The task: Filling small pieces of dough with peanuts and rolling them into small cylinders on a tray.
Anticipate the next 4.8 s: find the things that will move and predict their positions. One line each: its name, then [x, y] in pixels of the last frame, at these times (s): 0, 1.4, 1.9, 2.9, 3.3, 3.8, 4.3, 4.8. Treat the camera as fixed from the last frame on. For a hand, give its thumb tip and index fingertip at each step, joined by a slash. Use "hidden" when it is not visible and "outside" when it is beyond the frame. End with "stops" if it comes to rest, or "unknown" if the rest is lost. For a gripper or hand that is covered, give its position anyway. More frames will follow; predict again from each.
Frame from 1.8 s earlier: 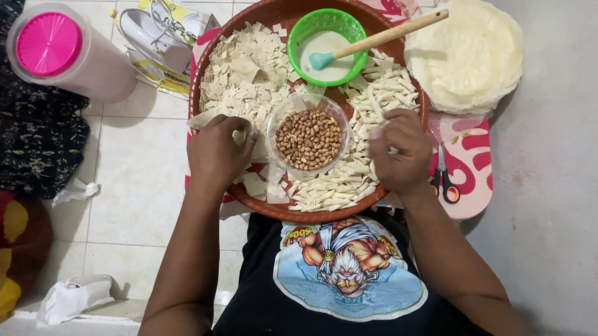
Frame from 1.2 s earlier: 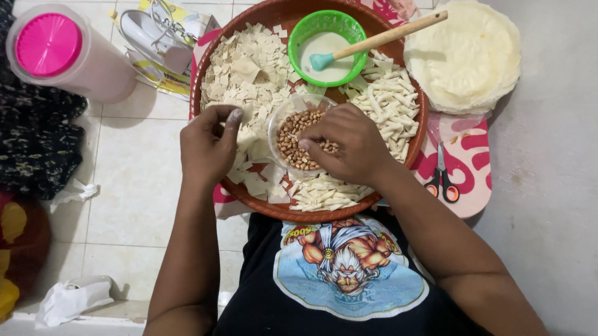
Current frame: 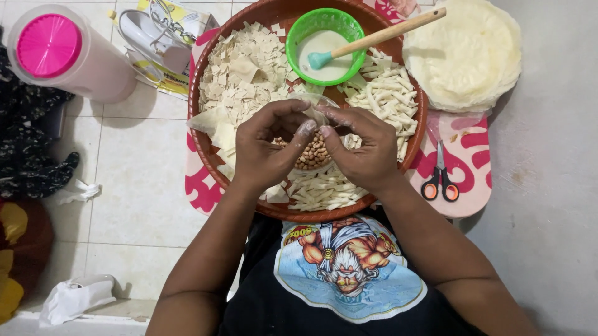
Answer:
small thin dough wrapper piece: [316, 113] [239, 87] [287, 83] [283, 81] [302, 96] stops
left hand: [312, 127]/[305, 106] [227, 93]/[209, 75] [279, 85]/[280, 76] [275, 85]/[271, 82] [291, 102]/[288, 97] [294, 112]/[293, 96] [299, 116]/[290, 90] [295, 105]/[286, 87]
right hand: [322, 126]/[322, 112] [304, 126]/[292, 121] [310, 129]/[310, 121] [298, 135]/[305, 124] [308, 119]/[314, 113] [312, 109]/[314, 104] [314, 105]/[315, 101] [315, 104]/[312, 96]

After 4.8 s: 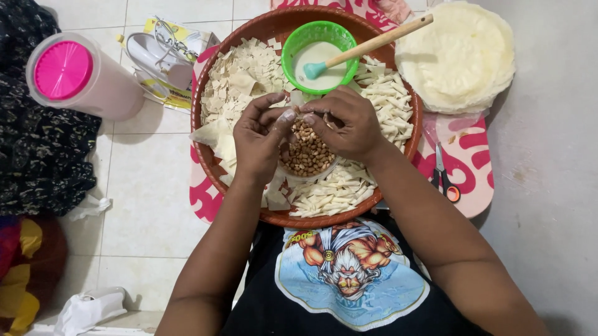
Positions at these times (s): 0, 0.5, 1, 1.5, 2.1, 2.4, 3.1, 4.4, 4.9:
wooden-handled brush with teal silicone head: [367, 46] [367, 46] [367, 46] [367, 46] [367, 46] [367, 46] [350, 35] [369, 37] [359, 38]
small thin dough wrapper piece: [297, 103] [298, 105] [294, 111] [294, 110] [298, 108] [298, 103] [295, 60] [313, 63] [318, 71]
left hand: [289, 115]/[279, 98] [292, 117]/[277, 98] [285, 118]/[263, 106] [290, 118]/[260, 109] [295, 118]/[271, 98] [298, 114]/[267, 75] [294, 70]/[268, 37] [306, 68]/[289, 46] [313, 78]/[292, 55]
right hand: [306, 114]/[303, 106] [306, 113]/[303, 111] [305, 118]/[301, 112] [305, 116]/[302, 107] [312, 109]/[302, 106] [333, 91]/[337, 82] [355, 25]/[357, 13] [385, 38]/[388, 37] [335, 90]/[322, 66]

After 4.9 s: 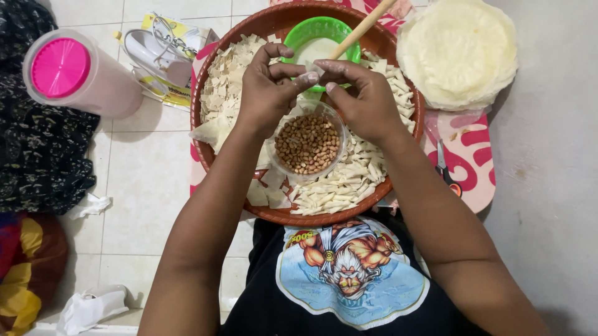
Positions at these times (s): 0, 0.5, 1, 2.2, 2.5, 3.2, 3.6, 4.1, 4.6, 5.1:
small thin dough wrapper piece: [314, 71] [314, 84] [316, 89] [323, 83] [328, 79] [316, 80] [316, 83] [319, 92] [322, 99] [317, 95]
left hand: [309, 79]/[288, 56] [318, 89]/[295, 60] [328, 98]/[308, 67] [321, 94]/[308, 68] [323, 93]/[314, 79] [317, 91]/[315, 85] [318, 96]/[315, 88] [320, 105]/[315, 99] [317, 105]/[314, 101] [310, 105]/[313, 98]
right hand: [331, 90]/[317, 66] [333, 95]/[318, 84] [332, 102]/[318, 86] [331, 95]/[325, 79] [335, 92]/[331, 77] [324, 94]/[326, 80] [324, 95]/[327, 82] [333, 103]/[332, 93] [334, 97]/[332, 97] [326, 100]/[329, 93]

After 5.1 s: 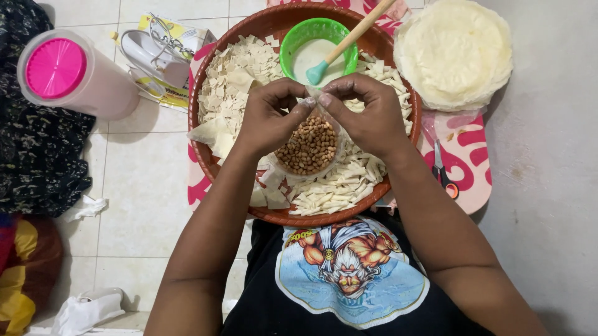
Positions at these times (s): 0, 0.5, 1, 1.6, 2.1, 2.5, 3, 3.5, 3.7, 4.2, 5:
small thin dough wrapper piece: [314, 94] [315, 93] [315, 88] [314, 83] [314, 94] [315, 92] [323, 101] [330, 108] [334, 107] [337, 107] hidden
left hand: [307, 104]/[310, 97] [309, 102]/[311, 97] [307, 96]/[309, 92] [310, 89]/[306, 86] [318, 96]/[306, 83] [316, 96]/[302, 84] [321, 105]/[309, 94] [323, 101]/[321, 95] [328, 110]/[326, 95] [323, 112]/[322, 103] [228, 167]/[226, 153]
right hand: [323, 99]/[325, 92] [324, 94]/[325, 91] [325, 91]/[321, 84] [328, 93]/[320, 80] [330, 98]/[318, 89] [338, 100]/[321, 91] [337, 110]/[320, 96] [322, 113]/[326, 101] [331, 109]/[327, 100] [337, 110]/[332, 100] [374, 150]/[364, 141]

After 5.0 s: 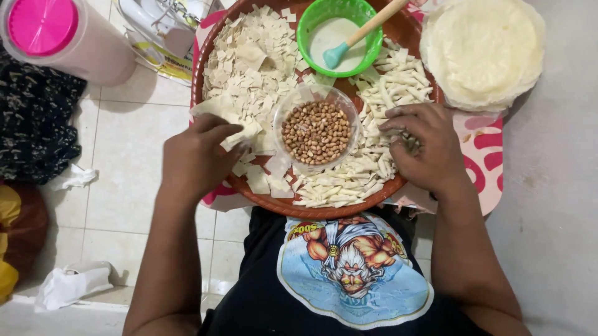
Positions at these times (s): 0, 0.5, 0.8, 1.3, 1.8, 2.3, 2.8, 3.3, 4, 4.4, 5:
small thin dough wrapper piece: hidden hidden [262, 140] [262, 141] [294, 114] [323, 95] [307, 92] [283, 71] [310, 82] stops
left hand: [238, 144]/[237, 129] [257, 157]/[261, 142] [252, 154]/[258, 135] [250, 147]/[253, 136] [272, 125]/[281, 115] [315, 112]/[314, 93] [298, 89]/[304, 92] [271, 77]/[278, 76] [296, 92]/[299, 85] [298, 96]/[300, 87] [307, 109]/[301, 92]
right hand: [395, 141]/[386, 130] [403, 129]/[388, 129] [410, 126]/[396, 127] [405, 127]/[390, 130] [322, 128]/[322, 102] [335, 91]/[340, 83] [316, 104]/[314, 94] [328, 128]/[326, 121] [320, 101]/[322, 91] stops

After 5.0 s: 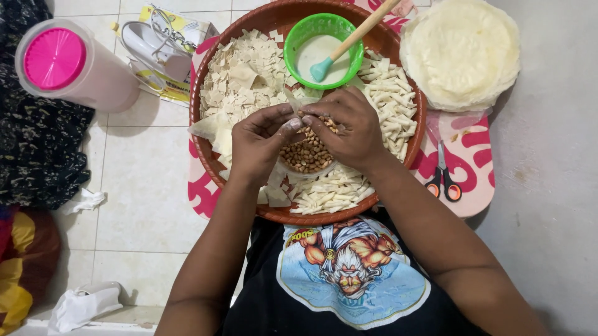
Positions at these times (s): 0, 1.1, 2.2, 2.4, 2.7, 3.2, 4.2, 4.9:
small thin dough wrapper piece: [297, 100] [301, 107] [305, 102] [306, 102] [312, 99] [313, 102] stops
left hand: [296, 124]/[291, 108] [295, 122]/[289, 104] [308, 116]/[283, 108] [307, 119]/[291, 117] [303, 115]/[296, 111] [299, 115]/[297, 104] [293, 112]/[288, 95] [299, 117]/[297, 91]
right hand: [308, 114]/[305, 106] [310, 111]/[304, 96] [318, 108]/[311, 112] [319, 110]/[312, 114] [322, 104]/[315, 107] [322, 104]/[317, 106] [328, 106]/[334, 85] [311, 118]/[311, 107]

